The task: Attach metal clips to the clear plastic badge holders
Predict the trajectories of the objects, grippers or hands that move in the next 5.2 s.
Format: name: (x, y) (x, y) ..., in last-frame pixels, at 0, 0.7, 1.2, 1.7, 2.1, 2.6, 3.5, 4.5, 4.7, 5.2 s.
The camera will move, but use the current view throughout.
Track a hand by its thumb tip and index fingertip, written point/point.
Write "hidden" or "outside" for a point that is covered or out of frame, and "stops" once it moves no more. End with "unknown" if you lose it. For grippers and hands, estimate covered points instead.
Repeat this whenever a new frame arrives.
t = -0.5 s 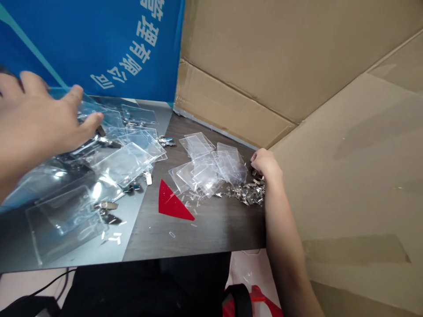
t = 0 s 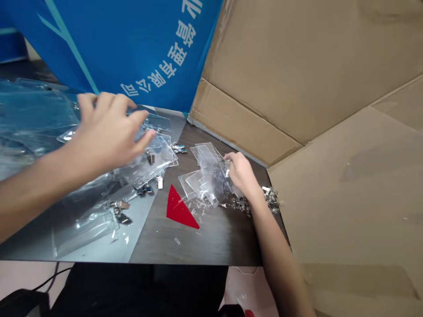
clear plastic badge holder: hidden (206, 168) (185, 165) (182, 176) (182, 182) (173, 184) (178, 174) (176, 174) stops
silver metal clip: (228, 166) (222, 172) (214, 181) (205, 181) (199, 181) (190, 181) (187, 180) (195, 180) (195, 181) (195, 183)
left hand: (156, 129)/(146, 117) (187, 177)/(199, 163) (188, 162)/(180, 145) (193, 179)/(185, 161) (184, 180)/(185, 150) (177, 181)/(186, 145) (186, 179)/(186, 158) (188, 182)/(186, 156) (187, 181)/(185, 157) (189, 183)/(188, 156)
right hand: (233, 161)/(223, 159) (217, 156)/(211, 162) (200, 172)/(194, 180) (193, 180)/(197, 199) (195, 183)/(183, 181) (191, 179)/(191, 176) (185, 181)/(183, 179) (184, 189)/(189, 176) (184, 189)/(191, 177) (181, 198)/(192, 182)

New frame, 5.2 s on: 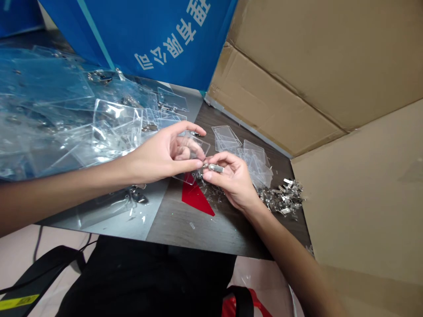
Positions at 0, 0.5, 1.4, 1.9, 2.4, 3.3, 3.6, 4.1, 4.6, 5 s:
clear plastic badge holder: (193, 157) (191, 157) (193, 159) (155, 92) (124, 94) (127, 104) stops
clear plastic badge holder: hidden hidden hidden hidden hidden (217, 168) (223, 163) (211, 162) (199, 170) (199, 170)
silver metal clip: hidden hidden hidden (203, 175) hidden hidden (261, 171) (249, 163) (235, 162) (234, 166)
left hand: (207, 167)/(206, 137) (207, 168)/(205, 144) (208, 172)/(208, 147) (174, 106)/(174, 65) (138, 95)/(143, 74) (199, 162)/(207, 162) (207, 168)/(220, 145) (203, 153)/(199, 155) (189, 150)/(198, 164) (205, 166)/(196, 161)
right hand: (198, 182)/(209, 166) (196, 174)/(208, 165) (198, 173)/(211, 168) (198, 178)/(195, 173) (236, 158)/(229, 156) (225, 170)/(224, 177) (245, 153)/(231, 156) (232, 147)/(215, 159) (209, 159)/(213, 168) (206, 162)/(205, 166)

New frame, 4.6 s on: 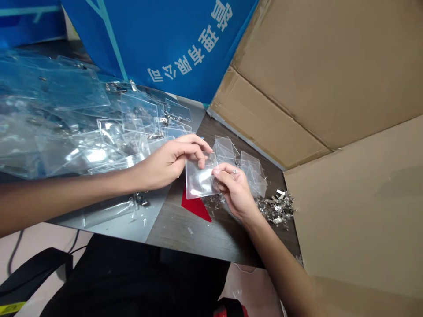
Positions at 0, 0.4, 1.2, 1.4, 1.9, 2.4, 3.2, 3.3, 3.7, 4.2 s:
clear plastic badge holder: (202, 177) (201, 177) (210, 176) (203, 185) (201, 171) (200, 163) (200, 169) stops
silver metal clip: (234, 172) (233, 176) (246, 191) (239, 187) (224, 177) (220, 170) (206, 173) (206, 174) (206, 171) (212, 180)
left hand: (193, 158)/(201, 171) (207, 174)/(198, 168) (210, 164)/(199, 171) (212, 189)/(200, 178) (203, 173)/(199, 161) (197, 168)/(201, 154) (206, 171)/(202, 158) (206, 171)/(202, 158) (207, 171)/(201, 154) (210, 176)/(207, 150)
right hand: (211, 168)/(213, 176) (209, 170)/(206, 174) (225, 171)/(220, 177) (213, 180)/(209, 188) (217, 180)/(217, 171) (220, 173)/(203, 176) (207, 174)/(206, 188) (206, 175)/(205, 189) (206, 173)/(208, 187) (207, 185)/(207, 190)

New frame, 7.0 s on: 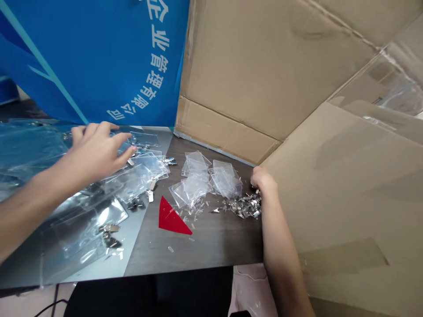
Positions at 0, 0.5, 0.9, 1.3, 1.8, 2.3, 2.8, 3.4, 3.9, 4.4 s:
clear plastic badge holder: hidden hidden hidden (195, 183) (195, 183) (193, 177) (187, 178) (178, 177) (175, 191) (175, 184)
silver metal clip: hidden hidden hidden (236, 165) hidden hidden hidden (204, 183) hidden hidden
left hand: (138, 144)/(131, 137) (163, 173)/(167, 169) (168, 185)/(174, 183) (171, 188)/(176, 188) (172, 190)/(176, 190) (173, 189)/(175, 191) (176, 179)/(181, 177) (173, 171)/(175, 178) (163, 169)/(176, 166) (175, 181)/(174, 178)
right hand: (245, 182)/(250, 179) (246, 182)/(250, 179) (248, 178)/(248, 175) (242, 170)/(231, 163) (188, 176)/(197, 170) (186, 187)/(197, 176) (178, 183)/(186, 169) (185, 180)/(188, 179) (184, 192)/(180, 200) (176, 191)/(182, 184)

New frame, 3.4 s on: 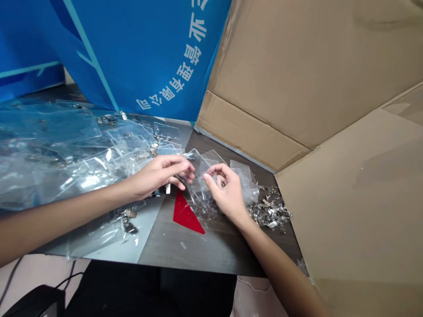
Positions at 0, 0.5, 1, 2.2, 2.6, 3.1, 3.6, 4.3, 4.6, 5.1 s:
clear plastic badge holder: (200, 172) (198, 187) (196, 179) (183, 179) (185, 181) (186, 184) (187, 183) (185, 181) stops
silver metal clip: (223, 182) hidden hidden (194, 185) (199, 185) (197, 184) (195, 184) (192, 187) (194, 186) (199, 186)
left hand: (195, 165)/(194, 173) (187, 162)/(198, 160) (195, 176)/(194, 172) (188, 176)/(194, 157) (189, 180)/(193, 158) (191, 183)/(192, 162) (191, 185)/(192, 159) (190, 182)/(192, 157) (193, 184)/(197, 162) (196, 183)/(198, 161)
right hand: (204, 175)/(206, 175) (202, 188)/(198, 195) (195, 186)/(201, 179) (192, 186)/(189, 182) (190, 193)/(199, 180) (189, 195)/(195, 178) (194, 185)/(193, 182) (188, 186)/(191, 189) (189, 188)/(189, 186) (188, 192)/(193, 179)

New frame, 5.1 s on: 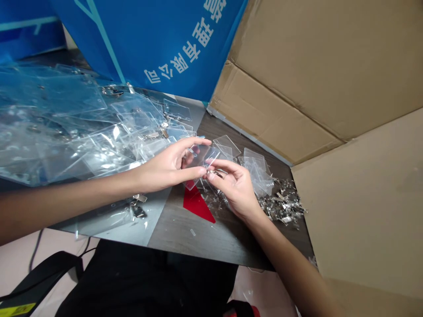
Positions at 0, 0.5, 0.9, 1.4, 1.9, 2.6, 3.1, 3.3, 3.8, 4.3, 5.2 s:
clear plastic badge holder: (200, 163) (199, 162) (198, 160) (199, 152) (148, 78) (134, 107) stops
clear plastic badge holder: hidden hidden hidden hidden (220, 167) (218, 164) (221, 167) (214, 168) (208, 162) (201, 170) (198, 169)
silver metal clip: hidden hidden hidden hidden (272, 174) (261, 172) (249, 170) (243, 169) (233, 186) (220, 185) (210, 176)
left hand: (210, 169)/(212, 145) (212, 171)/(208, 143) (210, 175)/(206, 135) (208, 168)/(203, 126) (174, 96)/(162, 74) (197, 145)/(198, 139) (206, 157)/(209, 143) (211, 158)/(205, 164) (215, 153)/(203, 157) (202, 161)/(197, 150) (207, 168)/(213, 150)
right hand: (202, 179)/(207, 164) (204, 177)/(207, 166) (202, 177)/(211, 172) (217, 171)/(219, 161) (277, 184)/(269, 179) (217, 170)/(221, 168) (238, 155)/(231, 161) (233, 158)/(227, 166) (219, 172)/(215, 179) (211, 181)/(206, 168) (208, 175)/(203, 188)

